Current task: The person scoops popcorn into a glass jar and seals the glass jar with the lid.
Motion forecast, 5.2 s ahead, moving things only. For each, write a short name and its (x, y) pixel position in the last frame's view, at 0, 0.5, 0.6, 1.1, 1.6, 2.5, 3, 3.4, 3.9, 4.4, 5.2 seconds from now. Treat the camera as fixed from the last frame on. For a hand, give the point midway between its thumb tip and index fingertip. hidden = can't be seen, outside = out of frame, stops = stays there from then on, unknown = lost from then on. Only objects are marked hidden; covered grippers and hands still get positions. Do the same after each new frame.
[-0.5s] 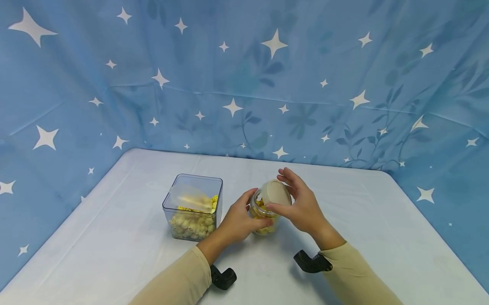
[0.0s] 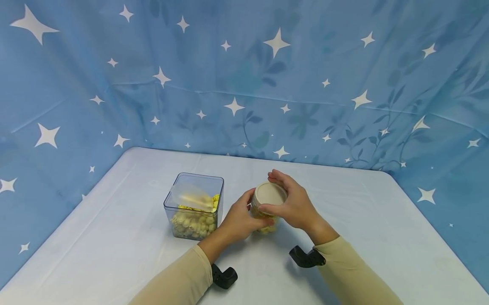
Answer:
right hand: (269, 189) (271, 192) (273, 194) (273, 196) (274, 197) (274, 196) (275, 196) (275, 197) (277, 194) (274, 196) (275, 198)

